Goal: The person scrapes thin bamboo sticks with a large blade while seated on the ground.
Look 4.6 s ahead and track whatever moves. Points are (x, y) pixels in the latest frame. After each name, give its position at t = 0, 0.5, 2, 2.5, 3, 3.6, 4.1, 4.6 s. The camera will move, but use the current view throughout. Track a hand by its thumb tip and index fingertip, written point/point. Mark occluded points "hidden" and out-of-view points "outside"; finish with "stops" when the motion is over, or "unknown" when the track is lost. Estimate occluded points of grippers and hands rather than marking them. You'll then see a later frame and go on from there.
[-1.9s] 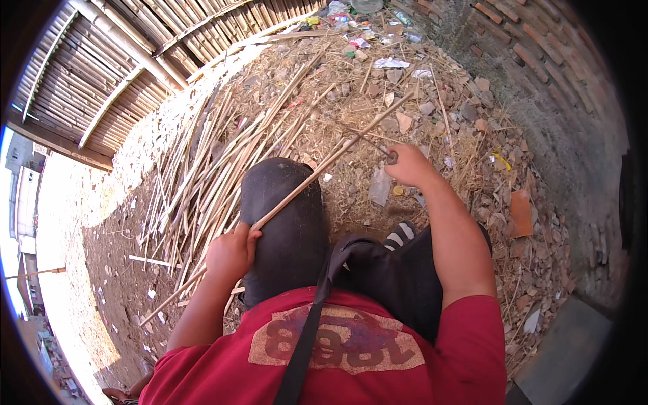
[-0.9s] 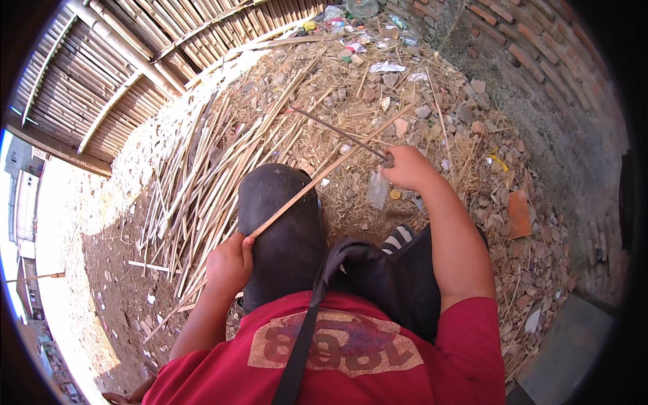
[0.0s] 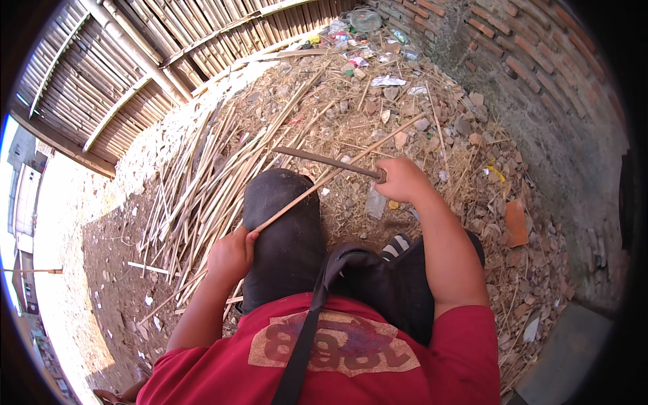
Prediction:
large machete blade: (332, 163) (349, 142) (351, 146) (360, 149) (382, 125) (337, 153) (379, 114) (325, 171)
thin bamboo stick: (292, 205) (291, 196) (290, 198) (287, 195) (287, 194) (291, 191) (282, 186) (276, 206)
left hand: (254, 232)/(244, 241) (252, 230)/(243, 240) (252, 222)/(242, 233) (253, 217)/(245, 227) (251, 219)/(242, 229) (251, 220)/(242, 230) (253, 224)/(241, 230) (252, 229)/(246, 239)
right hand: (383, 183)/(387, 165) (384, 182)/(385, 170) (391, 179)/(391, 172) (394, 184)/(396, 175) (405, 169)/(406, 158) (386, 178)/(390, 164) (402, 163)/(410, 148) (374, 196)/(378, 183)

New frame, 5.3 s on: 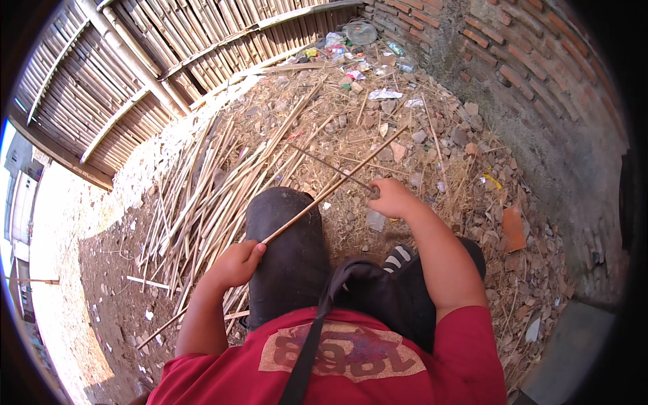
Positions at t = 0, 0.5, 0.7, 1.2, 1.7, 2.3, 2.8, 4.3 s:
large machete blade: (334, 169) (338, 165) (348, 152) (351, 151) (348, 149) (324, 152) (301, 171) (310, 175)
thin bamboo stick: (286, 226) (287, 225) (287, 223) (286, 223) (282, 227) (278, 223) (287, 220) (273, 240)
left hand: (263, 247)/(256, 257) (265, 246)/(258, 256) (265, 244)/(259, 255) (264, 244)/(259, 255) (267, 245)/(260, 255) (248, 257)/(244, 274) (256, 266)/(248, 282) (258, 257)/(249, 267)
right hand: (371, 202)/(373, 189) (372, 201)/(379, 186) (374, 192)/(385, 182) (380, 189)/(390, 179) (381, 186)/(395, 180) (369, 189)/(374, 179) (355, 197)/(359, 185) (360, 201)/(363, 190)

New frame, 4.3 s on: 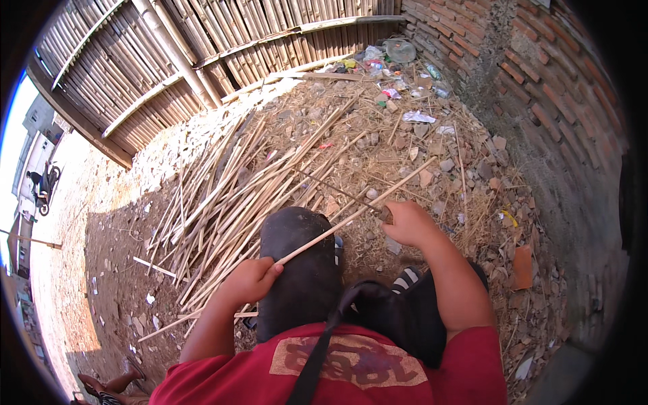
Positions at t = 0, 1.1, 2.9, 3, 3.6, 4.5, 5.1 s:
large machete blade: (342, 192) (349, 198) (368, 178) (380, 170) (350, 187) (369, 177) (334, 206)
thin bamboo stick: (297, 252) (299, 246) (306, 238) (304, 237) (296, 244) stops
right hand: (388, 226)/(391, 216) (401, 219)/(403, 209) (398, 218)/(401, 204) (403, 216)/(407, 202) (392, 221)/(395, 205) (402, 216)/(404, 209) (390, 220)/(391, 210)

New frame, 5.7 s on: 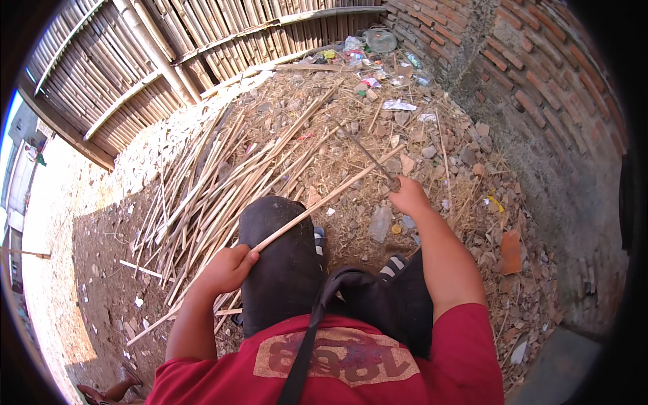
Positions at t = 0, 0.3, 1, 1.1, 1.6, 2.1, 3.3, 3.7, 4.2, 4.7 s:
large machete blade: (366, 152) (351, 160) (343, 167) (342, 164) (317, 187) (372, 146) (354, 153) (359, 152) (392, 136) (370, 133)
thin bamboo stick: (274, 236) (280, 229) (273, 230) (276, 227) (278, 227) (278, 229) (280, 228) (284, 226) (276, 235) (274, 229)
right hand: (389, 193)/(391, 184) (378, 198)/(381, 190) (374, 202)/(377, 193) (376, 198)/(380, 189) (364, 208)/(366, 197) (391, 190)/(395, 184) (384, 195)/(386, 188) (387, 193)/(387, 181) (401, 180)/(405, 177) (393, 179)/(400, 174)

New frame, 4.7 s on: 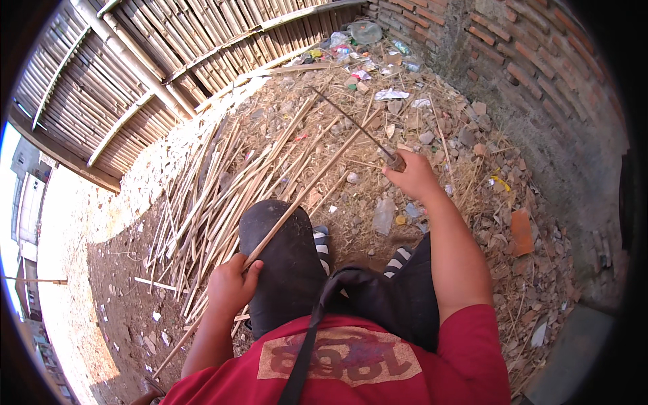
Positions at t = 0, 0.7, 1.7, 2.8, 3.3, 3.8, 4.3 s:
large machete blade: (358, 127) (313, 186) (336, 159) (358, 145) (341, 165) (404, 124) (444, 120)
thin bamboo stick: (271, 233) (281, 240) (275, 233) (277, 238) (276, 241) (261, 244) (198, 188)
left hand: (260, 263)/(244, 271) (256, 266)/(245, 277) (255, 259)/(248, 271) (257, 260)/(246, 271) (256, 260)/(245, 272) (250, 252)/(241, 262) (196, 197)/(189, 196)
right hand: (387, 171)/(395, 165) (368, 205)/(369, 195) (370, 194)/(371, 186) (386, 185)/(389, 181) (384, 193)/(385, 186) (417, 169)/(424, 166) (460, 170)/(465, 169)

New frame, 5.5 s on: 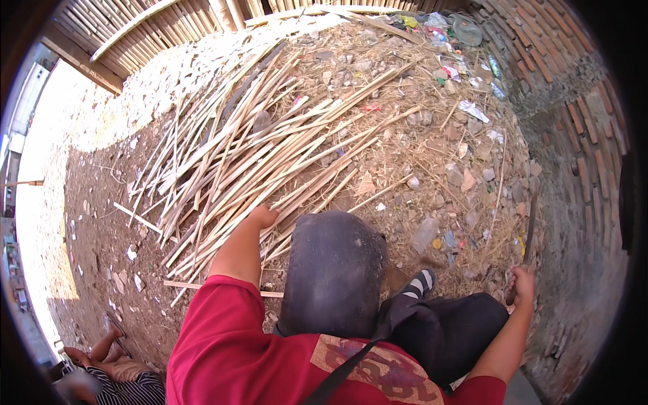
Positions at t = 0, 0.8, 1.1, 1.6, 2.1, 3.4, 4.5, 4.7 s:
large machete blade: (530, 233) (528, 229) (526, 230) (526, 225) (521, 204) (425, 206) (449, 191) (461, 183)
thin bamboo stick: hidden hidden (283, 176) (285, 172) (296, 162) (381, 230) (399, 222) (396, 228)
left hand: (279, 212)/(266, 206) (265, 200)/(252, 189) (265, 208)/(257, 202) (261, 203)/(258, 205) (250, 203)/(247, 203) (303, 293)/(281, 296) (286, 300)/(265, 300) (285, 297)/(269, 286)
right hand: (513, 267)/(516, 270) (513, 266)/(517, 269) (512, 264)/(516, 266) (511, 263)/(515, 265) (506, 254)/(510, 252) (452, 254)/(456, 243) (461, 248)/(466, 234) (470, 238)/(474, 226)

